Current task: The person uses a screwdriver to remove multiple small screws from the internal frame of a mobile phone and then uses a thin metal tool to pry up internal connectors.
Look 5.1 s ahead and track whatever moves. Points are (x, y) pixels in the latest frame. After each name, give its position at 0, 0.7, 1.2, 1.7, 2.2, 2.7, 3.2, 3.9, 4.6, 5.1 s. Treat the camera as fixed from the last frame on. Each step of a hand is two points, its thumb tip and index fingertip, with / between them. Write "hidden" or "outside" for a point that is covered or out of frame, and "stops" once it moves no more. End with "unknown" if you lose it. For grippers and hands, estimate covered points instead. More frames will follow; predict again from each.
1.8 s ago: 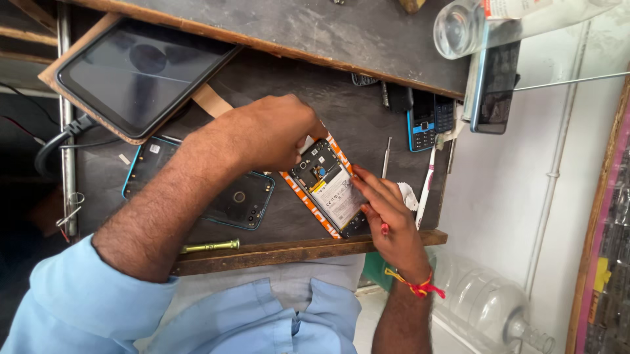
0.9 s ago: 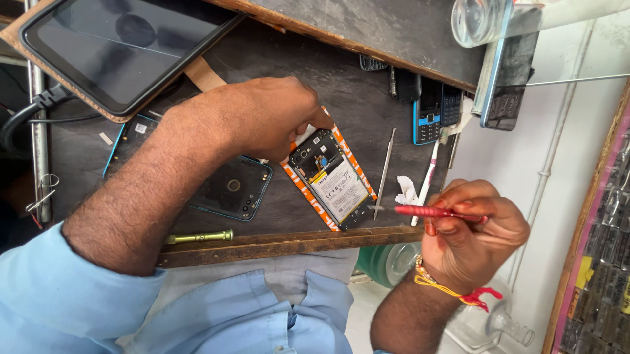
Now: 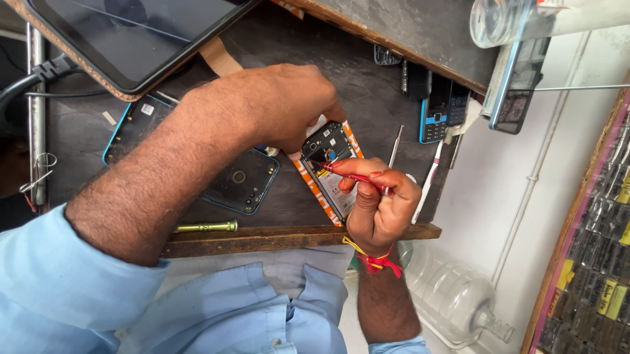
red precision screwdriver: (354, 176) (352, 169) (325, 165) (323, 161) (325, 164) (324, 164) (334, 162) (339, 169) (340, 168) (371, 165)
left hand: (288, 156)/(340, 129) (287, 159)/(340, 120) (286, 157)/(337, 123) (285, 156)/(337, 120) (284, 155)/(330, 124) (284, 155)/(334, 125) (284, 158)/(333, 124) (278, 154)/(337, 126) (280, 154)/(336, 126) (313, 166)/(327, 151)
right hand: (364, 187)/(378, 176) (339, 158)/(368, 172) (325, 181)/(343, 171) (321, 179)/(352, 169) (320, 195)/(340, 165) (332, 185)/(335, 169) (336, 174)/(359, 164) (348, 182)/(350, 174) (344, 179)/(348, 171) (374, 174)/(385, 168)

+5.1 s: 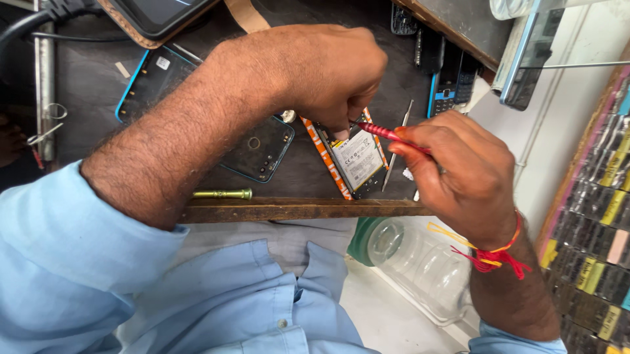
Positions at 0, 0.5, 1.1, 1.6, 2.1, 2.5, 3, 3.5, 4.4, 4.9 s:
red precision screwdriver: (394, 137) (434, 189) (434, 177) (424, 116) (413, 106) (408, 107) (407, 107) (403, 104) (402, 106) (412, 103)
left hand: (332, 137)/(346, 123) (243, 139)/(227, 134) (347, 105)/(391, 90) (326, 109)/(404, 56) (321, 111)/(398, 58) (318, 104)/(396, 59) (322, 101)/(396, 58) (325, 103)/(394, 57) (315, 105)/(393, 60) (318, 101)/(394, 60)
right hand: (395, 145)/(408, 139) (430, 194)/(445, 189) (442, 176)/(471, 163) (439, 122)/(429, 117) (426, 114)/(423, 108) (424, 114)/(419, 108) (421, 113)/(417, 109) (418, 111)/(414, 105) (417, 112)/(414, 107) (402, 100)/(410, 94)

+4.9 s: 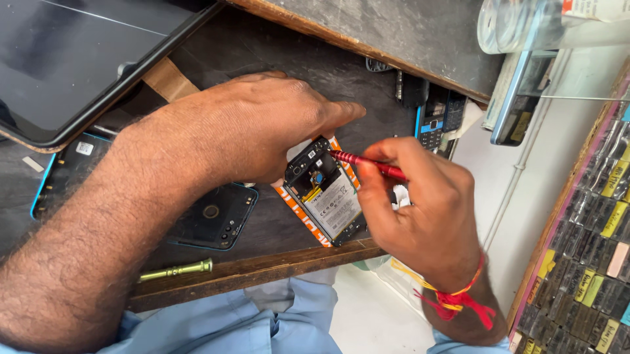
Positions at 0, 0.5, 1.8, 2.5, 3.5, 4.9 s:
red precision screwdriver: (374, 165) (333, 162) (346, 158) (350, 157) (370, 163) (386, 170)
left hand: (276, 155)/(356, 106) (274, 154)/(355, 105) (283, 161)/(354, 110) (288, 160)/(353, 107) (283, 162)/(347, 118) (301, 153)/(305, 137)
right hand: (363, 162)/(372, 154) (356, 198)/(355, 186) (345, 176)/(362, 164) (349, 175)/(358, 159) (365, 176)/(387, 164) (366, 175)/(392, 165)

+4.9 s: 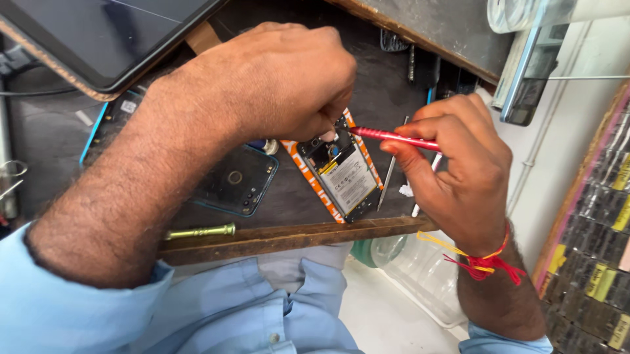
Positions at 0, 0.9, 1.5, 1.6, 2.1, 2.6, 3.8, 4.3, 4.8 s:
red precision screwdriver: (401, 139) (431, 176) (410, 140) (408, 137) (398, 132) (372, 111) (379, 110) stops
left hand: (319, 125)/(322, 109) (270, 143)/(298, 133) (303, 140)/(351, 108) (297, 143)/(337, 113) (300, 132)/(338, 113) (304, 136)/(332, 115) (310, 121)/(333, 115) (304, 128)/(334, 115) (310, 122)/(336, 115)
right hand: (381, 144)/(406, 134) (425, 177)/(434, 174) (407, 140)/(413, 135) (404, 139)/(412, 134) (396, 133)/(403, 131) (370, 128)/(395, 122) (388, 140)/(403, 109) (383, 146)/(397, 107) (380, 145)/(397, 111)

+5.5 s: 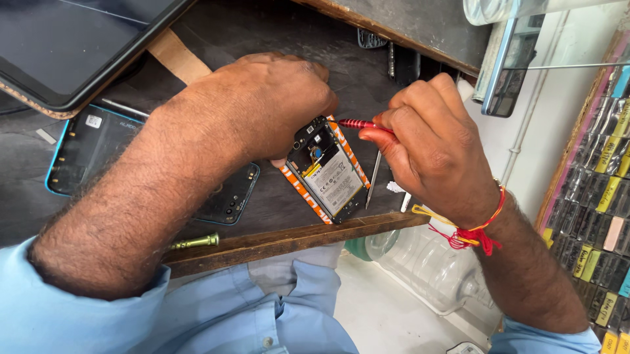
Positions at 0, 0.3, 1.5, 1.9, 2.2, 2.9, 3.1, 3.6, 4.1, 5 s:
red precision screwdriver: (368, 125) (369, 125) (420, 156) (416, 200) (407, 200) (356, 186) (344, 181) (342, 179) (323, 172) (326, 178)
left hand: (282, 140)/(310, 121) (284, 140)/(310, 123) (313, 131)/(313, 124) (162, 188)/(155, 179) (219, 175)/(238, 144) (289, 149)/(345, 123) (290, 151)/(334, 126) (295, 138)/(329, 126) (296, 140)/(327, 124) (285, 146)/(334, 118)
right hand: (363, 138)/(380, 125) (363, 139)/(382, 127) (406, 161)/(438, 151) (407, 207)/(433, 198) (403, 204)/(417, 197) (361, 191)/(371, 188) (350, 187)/(360, 183) (346, 184)/(356, 180) (318, 185)/(354, 189) (346, 195)/(346, 189)

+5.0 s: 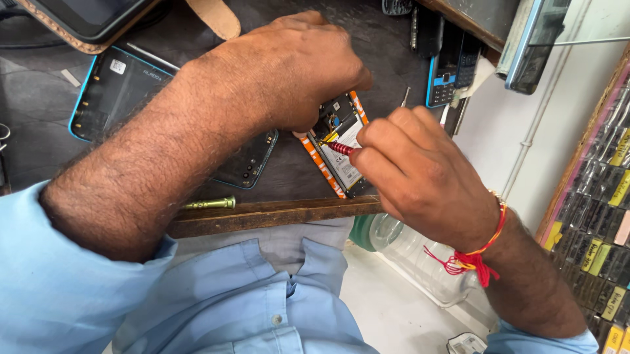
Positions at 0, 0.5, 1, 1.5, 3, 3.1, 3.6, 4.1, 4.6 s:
red precision screwdriver: (345, 149) (350, 145) (345, 146) (359, 149) (475, 181) (476, 195) (435, 187) (418, 191) (416, 193)
left hand: (302, 118)/(353, 91) (301, 117)/(347, 93) (304, 114)/(350, 92) (300, 119)/(346, 95) (293, 138)/(258, 123) (277, 157)/(238, 138) (175, 163)/(155, 136) (332, 107)/(368, 84) (317, 106)/(371, 53)
right hand: (363, 168)/(364, 161) (352, 161)/(378, 154) (350, 165)/(368, 155) (362, 165)/(379, 153) (459, 181)/(488, 178) (462, 196)/(485, 191) (444, 189)/(451, 187) (459, 168)/(430, 177) (455, 172)/(426, 180)

